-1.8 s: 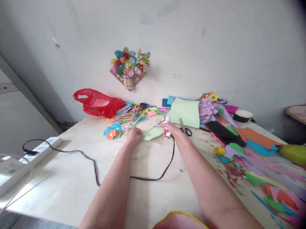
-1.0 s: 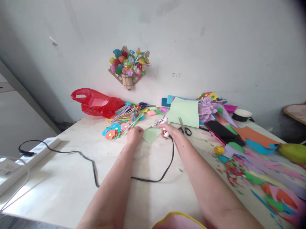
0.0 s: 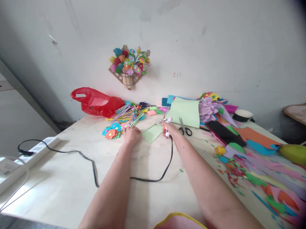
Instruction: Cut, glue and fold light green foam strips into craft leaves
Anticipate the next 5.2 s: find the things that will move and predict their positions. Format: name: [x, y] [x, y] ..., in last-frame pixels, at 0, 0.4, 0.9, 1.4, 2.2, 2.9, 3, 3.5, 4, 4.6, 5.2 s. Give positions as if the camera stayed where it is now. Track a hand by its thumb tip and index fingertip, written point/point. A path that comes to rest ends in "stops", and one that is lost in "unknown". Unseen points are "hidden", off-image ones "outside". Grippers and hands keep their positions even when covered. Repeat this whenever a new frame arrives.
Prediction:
white corded hot glue gun: [166, 123] [166, 122] [165, 122] [163, 123] [161, 124] [162, 123] [162, 123] [160, 124] [157, 126] [156, 126] [161, 118]
left hand: [139, 134]/[141, 134] [139, 134]/[141, 134] [139, 133]/[141, 133] [139, 133]/[141, 133] [140, 133]/[141, 133] [139, 133]/[141, 133] [139, 133]/[141, 133] [139, 133]/[141, 133] [140, 133]/[141, 133] [140, 133]/[141, 133] [146, 128]/[147, 127]
right hand: [162, 122]/[162, 128] [162, 122]/[162, 128] [160, 123]/[162, 129] [158, 124]/[160, 130] [157, 125]/[159, 131] [158, 123]/[159, 131] [157, 123]/[159, 131] [156, 125]/[158, 131] [153, 126]/[155, 133] [151, 127]/[154, 133] [160, 116]/[156, 122]

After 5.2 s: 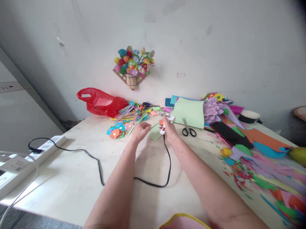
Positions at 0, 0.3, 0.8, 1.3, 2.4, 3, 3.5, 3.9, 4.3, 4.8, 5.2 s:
white corded hot glue gun: [165, 118] [161, 118] [107, 118] [95, 129] [99, 128] stops
left hand: [150, 128]/[151, 127] [164, 133]/[162, 130] [110, 124]/[109, 127] [99, 130]/[91, 131] [152, 129]/[152, 124] [154, 129]/[153, 123] [153, 133]/[150, 124] [153, 134]/[150, 126] [155, 130]/[155, 125] [159, 133]/[157, 127] [153, 127]/[154, 121]
right hand: [164, 116]/[160, 122] [160, 117]/[157, 119] [155, 127]/[156, 126] [156, 132]/[156, 131] [158, 133]/[157, 129] [158, 133]/[157, 129] [158, 133]/[156, 128] [158, 133]/[156, 127] stops

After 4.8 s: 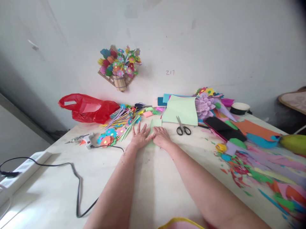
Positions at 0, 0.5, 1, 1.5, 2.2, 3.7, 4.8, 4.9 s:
light green rectangular strip: [152, 132] [151, 134] [152, 136] [153, 139] [155, 142] [156, 141] stops
left hand: [152, 135]/[151, 129] [146, 130]/[146, 123] [148, 132]/[149, 129] [153, 132]/[152, 129] [151, 132]/[151, 128] [149, 131]/[150, 123] [150, 136]/[148, 137] [151, 134]/[149, 135]

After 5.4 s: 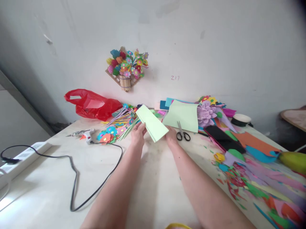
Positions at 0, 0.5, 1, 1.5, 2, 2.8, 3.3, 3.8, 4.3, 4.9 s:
light green rectangular strip: [152, 123] [149, 118] [153, 120] [156, 120] [155, 120] [154, 120] [150, 119] [144, 119] [143, 119] [150, 119]
left hand: [145, 124]/[141, 122] [148, 125]/[146, 125] [150, 125]/[149, 127] [146, 124]/[146, 125] [139, 122]/[142, 125] [151, 125]/[151, 128] [149, 124]/[149, 127] [147, 123]/[146, 126] [146, 123]/[145, 126] [150, 124]/[152, 127]
right hand: [166, 126]/[163, 127] [153, 127]/[152, 127] [157, 126]/[157, 129] [156, 126]/[156, 130] [155, 126]/[155, 131] [156, 125]/[156, 130] [158, 125]/[159, 130] [161, 124]/[161, 129] [162, 124]/[161, 128] [157, 126]/[157, 129]

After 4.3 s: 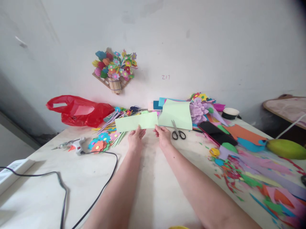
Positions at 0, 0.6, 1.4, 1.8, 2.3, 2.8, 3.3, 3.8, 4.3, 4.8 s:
light green rectangular strip: [137, 122] [144, 122] [147, 122] [145, 121] [145, 123] [148, 122] [154, 120] [146, 120] [135, 121] [130, 119]
left hand: [140, 126]/[140, 129] [145, 126]/[146, 129] [124, 128]/[130, 127] [140, 125]/[140, 129] [129, 128]/[131, 128] [131, 127]/[133, 128] [125, 127]/[130, 131] [150, 128]/[150, 132] [141, 126]/[139, 130] [135, 126]/[135, 129]
right hand: [156, 125]/[156, 130] [152, 127]/[152, 130] [153, 126]/[154, 131] [153, 127]/[153, 131] [153, 127]/[153, 131] [155, 126]/[157, 131] [160, 124]/[161, 129] [152, 127]/[152, 131] [152, 128]/[153, 131] [148, 131]/[148, 136]

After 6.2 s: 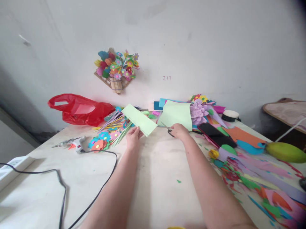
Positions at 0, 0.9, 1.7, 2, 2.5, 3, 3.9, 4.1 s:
light green rectangular strip: [139, 120] [133, 119] [137, 120] stops
black-handled scissors: [169, 128] [160, 135] [156, 137] [154, 137] stops
left hand: [140, 127]/[140, 127] [136, 127]/[133, 127] [138, 127]/[137, 128] stops
right hand: [172, 133]/[171, 132] [161, 138]/[162, 140] [157, 141]/[159, 142] [153, 141]/[157, 142] stops

